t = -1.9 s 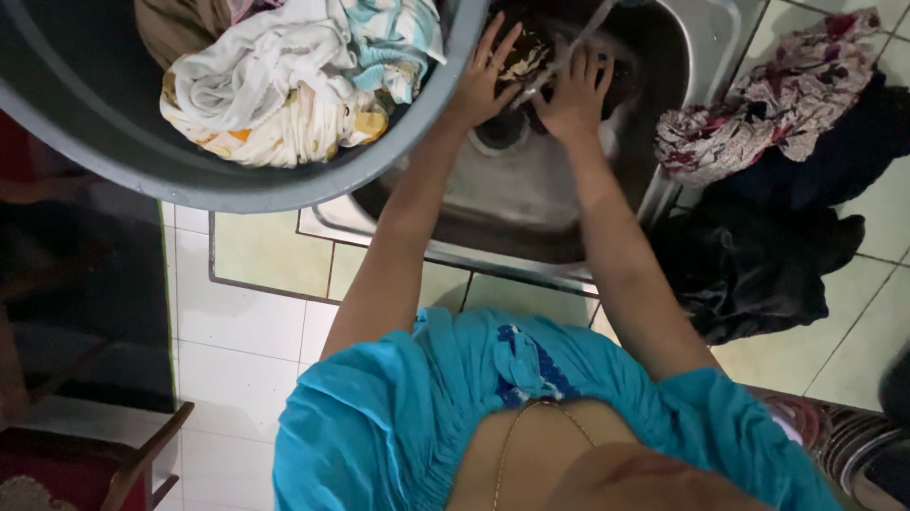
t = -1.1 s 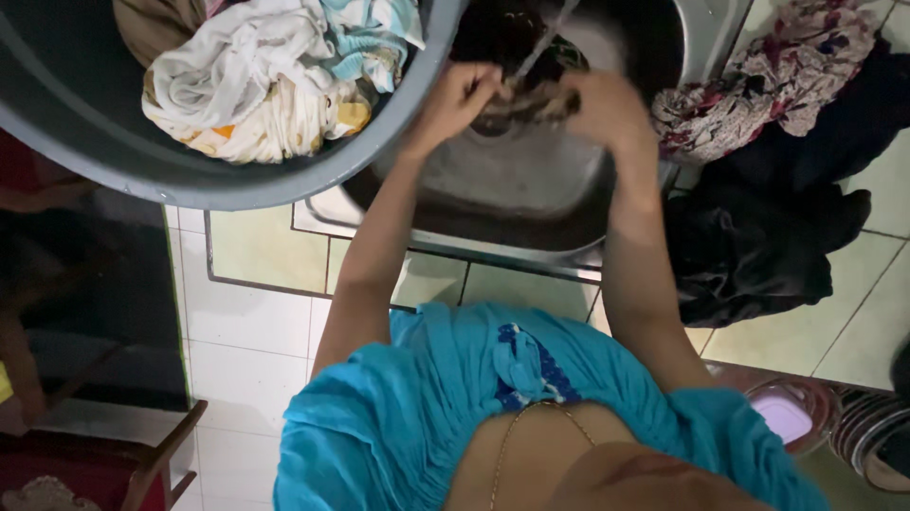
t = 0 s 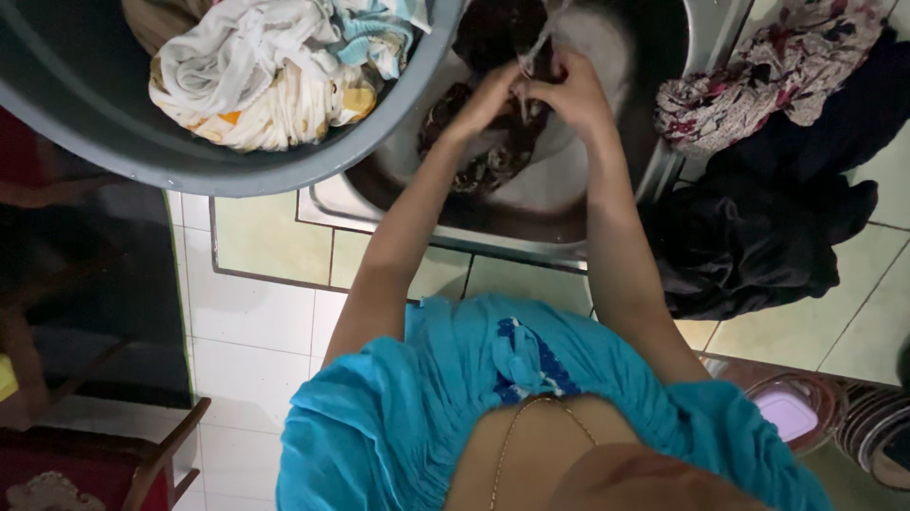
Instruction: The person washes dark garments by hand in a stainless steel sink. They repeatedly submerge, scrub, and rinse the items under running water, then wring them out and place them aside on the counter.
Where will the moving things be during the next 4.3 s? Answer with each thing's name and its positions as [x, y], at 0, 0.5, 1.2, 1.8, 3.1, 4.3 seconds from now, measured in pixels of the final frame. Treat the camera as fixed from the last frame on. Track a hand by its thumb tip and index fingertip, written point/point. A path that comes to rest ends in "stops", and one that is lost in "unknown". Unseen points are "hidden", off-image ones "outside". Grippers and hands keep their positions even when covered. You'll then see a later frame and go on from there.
dark brown patterned garment: [500, 99] [506, 78] [508, 85] [505, 79] [512, 65] [523, 56]
left hand: [517, 63]/[530, 76] [501, 80]/[497, 92] [512, 74]/[509, 64] [447, 81]/[446, 69] [436, 99]/[436, 94] [535, 42]/outside
right hand: [529, 85]/[552, 72] [559, 38]/[559, 35] [560, 56]/[541, 56] outside unknown

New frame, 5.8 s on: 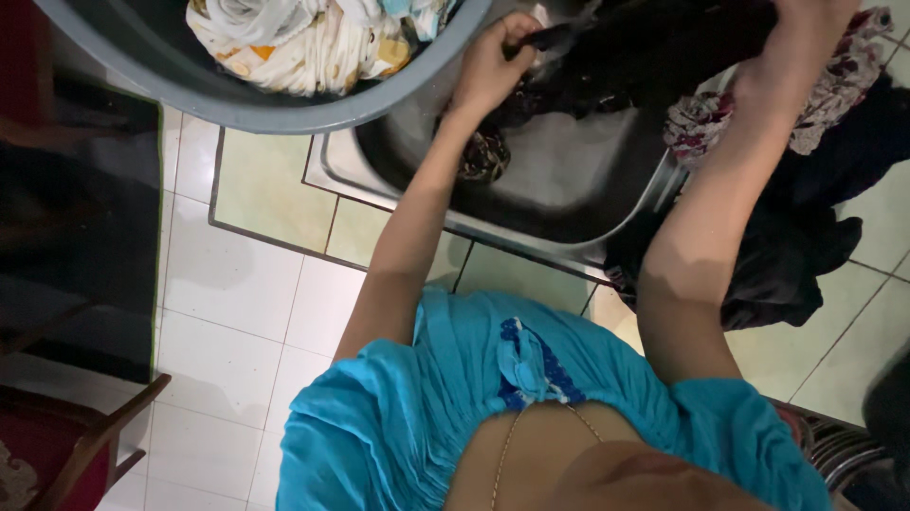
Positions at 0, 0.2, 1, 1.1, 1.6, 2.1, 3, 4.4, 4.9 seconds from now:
dark brown patterned garment: [597, 64] [592, 60] [571, 63] [570, 63] [572, 83] [575, 86] [588, 62] [592, 43] [603, 55]
left hand: [533, 44]/[535, 20] [523, 29]/[522, 22] [502, 39]/[484, 14] [529, 44]/outside [604, 24]/outside [599, 36]/[573, 26] [569, 8]/outside outside outside
right hand: outside outside [665, 34]/outside [632, 39]/outside [612, 20]/[617, 12] [604, 56]/[620, 5] [662, 33]/[663, 35] [632, 27]/outside [690, 31]/outside

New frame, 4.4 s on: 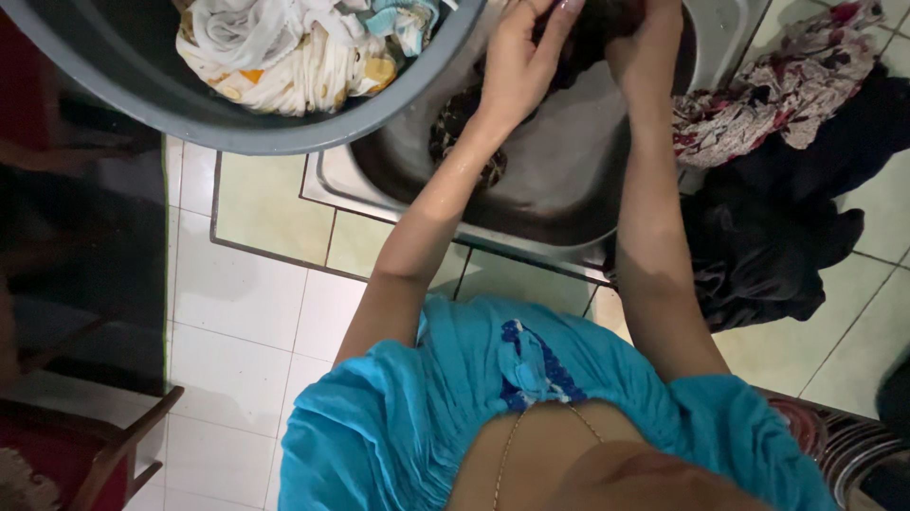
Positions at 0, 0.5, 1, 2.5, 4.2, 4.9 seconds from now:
dark brown patterned garment: [580, 45] [592, 57] [593, 28] [593, 52] [576, 47] [562, 59]
left hand: [571, 4]/outside outside [599, 31]/outside [571, 1]/outside outside [586, 97]/[571, 54]
right hand: [620, 28]/outside [678, 30]/outside [643, 14]/outside [630, 21]/outside [548, 50]/[579, 3] outside

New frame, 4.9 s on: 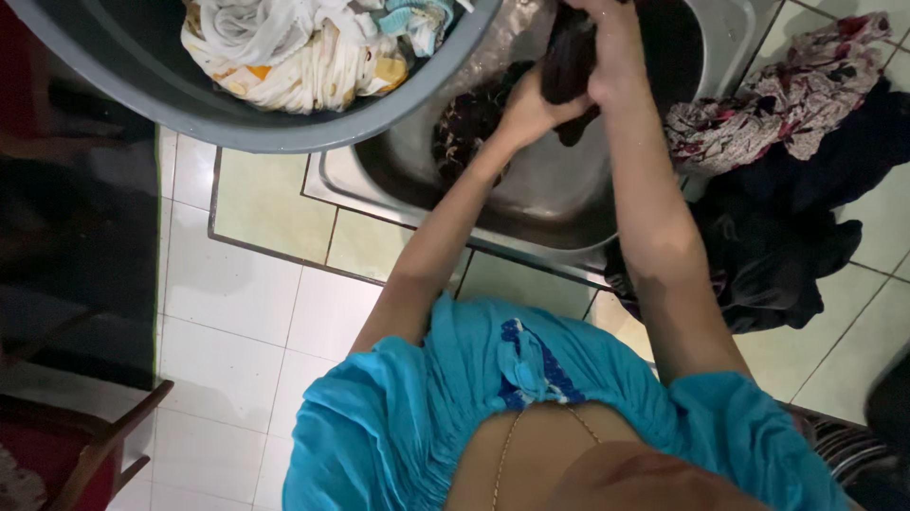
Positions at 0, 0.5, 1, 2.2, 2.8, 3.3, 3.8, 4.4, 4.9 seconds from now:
dark brown patterned garment: [566, 64] [579, 62] [581, 63] [528, 54] [516, 55] [553, 52] [551, 46] [615, 33] [617, 45]
left hand: [589, 102]/[575, 60] [599, 55]/[602, 46] outside [569, 55]/[579, 60] [535, 20]/outside [530, 28]/outside [520, 94]/[553, 106] [536, 78]/[575, 69] [539, 88]/[547, 107]
right hand: [582, 3]/outside outside [627, 33]/[592, 25] [561, 13]/[566, 3] [568, 70]/outside unknown

